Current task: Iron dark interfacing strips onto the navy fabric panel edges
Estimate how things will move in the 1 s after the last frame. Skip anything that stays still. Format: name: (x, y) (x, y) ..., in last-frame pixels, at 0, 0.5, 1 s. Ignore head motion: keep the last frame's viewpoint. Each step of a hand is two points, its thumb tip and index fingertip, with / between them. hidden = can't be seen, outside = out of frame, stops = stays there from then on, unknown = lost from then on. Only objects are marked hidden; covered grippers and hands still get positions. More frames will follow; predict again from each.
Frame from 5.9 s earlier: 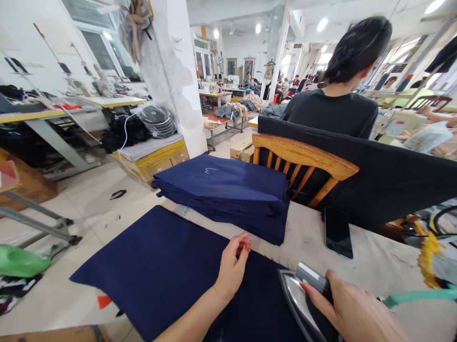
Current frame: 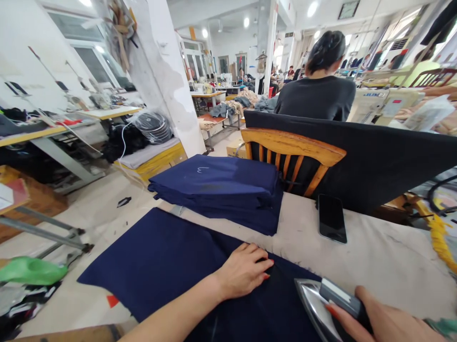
navy fabric panel: (182, 271) (173, 266) (171, 269)
left hand: (268, 276)/(274, 264) (246, 252)/(255, 243) (233, 239)/(240, 236)

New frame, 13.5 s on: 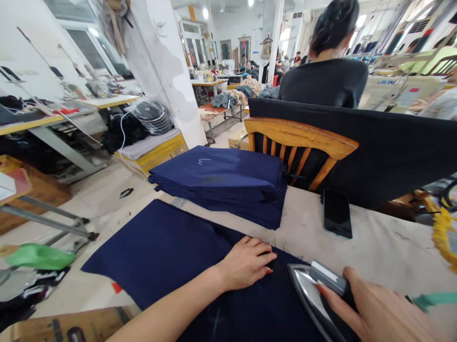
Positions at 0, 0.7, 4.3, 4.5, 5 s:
steam iron: (321, 298) (293, 292) hidden hidden hidden
navy fabric panel: (182, 261) (176, 262) (231, 273) (230, 273) (206, 267)
left hand: (272, 271)/(278, 257) (258, 257)/(271, 250) outside outside (307, 322)/(310, 314)
right hand: (329, 287)/(348, 296) (305, 282)/(304, 280) unknown

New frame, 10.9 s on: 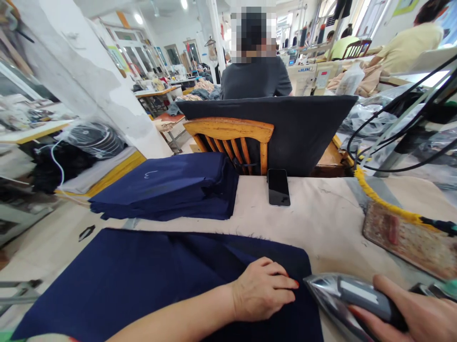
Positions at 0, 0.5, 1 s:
navy fabric panel: (171, 280) (139, 283) (130, 283)
left hand: (289, 301)/(294, 300) (220, 266)/(227, 254) (220, 264)/(225, 244)

